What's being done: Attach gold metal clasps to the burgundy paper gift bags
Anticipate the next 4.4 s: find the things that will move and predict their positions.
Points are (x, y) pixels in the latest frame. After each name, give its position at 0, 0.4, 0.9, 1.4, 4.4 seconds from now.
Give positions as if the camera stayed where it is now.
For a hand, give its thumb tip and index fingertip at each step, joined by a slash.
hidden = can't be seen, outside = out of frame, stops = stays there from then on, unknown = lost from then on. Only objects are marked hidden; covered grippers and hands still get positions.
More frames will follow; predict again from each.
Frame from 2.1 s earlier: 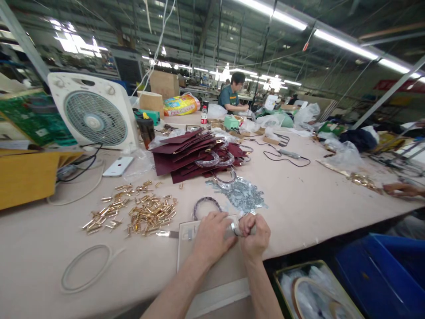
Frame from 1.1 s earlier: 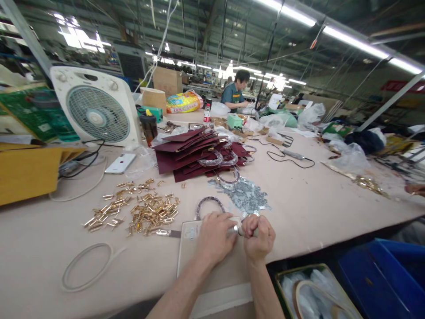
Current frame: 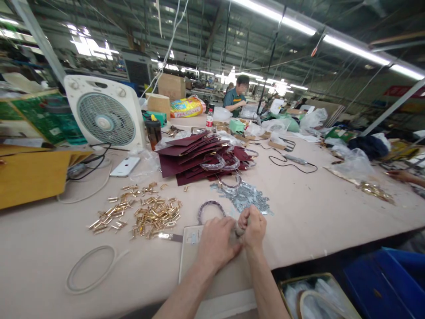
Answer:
beige-lined bag panel with burgundy handle: (219, 280) (221, 281) (220, 280) (222, 283) (208, 294)
gray cylindrical pressing tool: (241, 227) (240, 222) (246, 223) hidden (216, 238)
left hand: (240, 245)/(238, 228) (242, 245)/(237, 228) (243, 246)/(237, 230) (244, 249)/(237, 227) (220, 256)/(217, 234)
right hand: (253, 207)/(247, 220) (245, 197)/(241, 210) (256, 207)/(251, 223) unknown

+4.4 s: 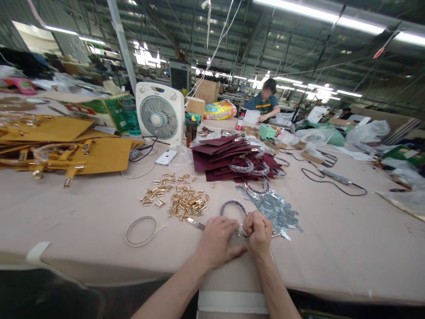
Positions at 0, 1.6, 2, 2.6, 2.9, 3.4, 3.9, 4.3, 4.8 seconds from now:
beige-lined bag panel with burgundy handle: (232, 279) (238, 276) (238, 275) (238, 278) (236, 282) (240, 279) stops
gray cylindrical pressing tool: (246, 230) hidden (236, 224) (248, 233) (231, 239) (213, 234) (219, 229) (217, 225) (218, 226)
left hand: (246, 250)/(244, 229) (243, 246)/(239, 229) (243, 244)/(238, 228) (236, 245)/(234, 217) (215, 236)/(225, 224) (214, 233)/(225, 227) (219, 244)/(225, 229) (222, 243)/(223, 228) (224, 248)/(224, 231)

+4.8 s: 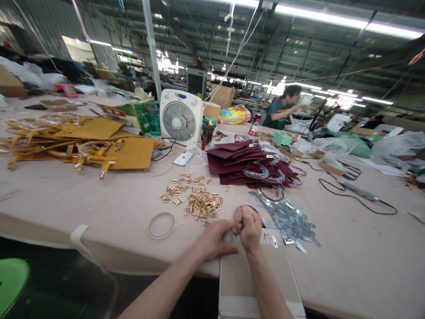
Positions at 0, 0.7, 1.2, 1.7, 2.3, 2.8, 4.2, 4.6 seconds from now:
beige-lined bag panel with burgundy handle: (256, 285) (252, 280) (259, 268) (264, 268) (260, 273) (257, 282) (257, 290) (257, 290)
gray cylindrical pressing tool: (238, 228) (265, 242) (339, 259) (343, 263) stops
long off-white tape strip: (90, 255) (90, 255) (90, 255) (90, 255) (90, 255) (90, 255) (233, 300) (245, 296)
left hand: (239, 251)/(239, 235) (237, 251)/(238, 227) (237, 243)/(237, 224) (236, 235)/(236, 220) (223, 282)/(230, 268) (140, 272)/(147, 259) (215, 262)/(213, 269) (230, 265)/(234, 269)
right hand: (245, 208)/(242, 224) (286, 226)/(278, 238) (352, 233)/(347, 237) (337, 249)/(318, 238) (236, 263)/(236, 255) (235, 262)/(235, 255) (240, 259)/(237, 256) (235, 265)/(232, 263)

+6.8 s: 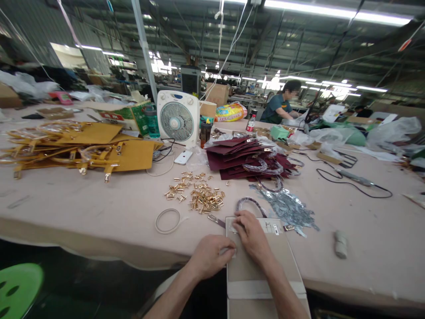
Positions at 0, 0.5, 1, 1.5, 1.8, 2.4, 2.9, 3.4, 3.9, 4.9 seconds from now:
left hand: (233, 253)/(238, 256) (232, 250)/(239, 239) (226, 251)/(233, 227) (225, 255)/(234, 237) (226, 253)/(236, 242) (227, 250)/(228, 258) (227, 246)/(226, 253) (231, 249)/(232, 256) (232, 249)/(233, 256) (235, 248)/(234, 255)
right hand: (236, 225)/(234, 225) (235, 218)/(233, 216) (233, 251)/(229, 246) (233, 251)/(227, 251) (232, 250)/(229, 252) (236, 250)/(232, 252) (239, 257)/(233, 258) (270, 252)/(265, 252) (261, 225)/(259, 231) (256, 224)/(254, 218)

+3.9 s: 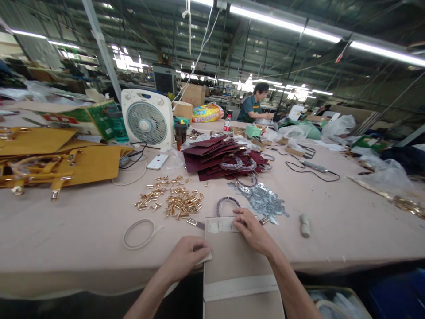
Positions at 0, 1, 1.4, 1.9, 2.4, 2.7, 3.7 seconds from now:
left hand: (209, 251)/(210, 258) (211, 251)/(211, 258) (210, 250)/(215, 246) (207, 259)/(209, 228) (206, 255)/(211, 254) (206, 255)/(209, 262) (209, 250)/(208, 261)
right hand: (236, 222)/(235, 228) (232, 222)/(230, 216) (234, 216)/(231, 213) (210, 256)/(204, 252) (209, 253)/(208, 258) (210, 254)/(210, 258) (261, 232)/(258, 234)

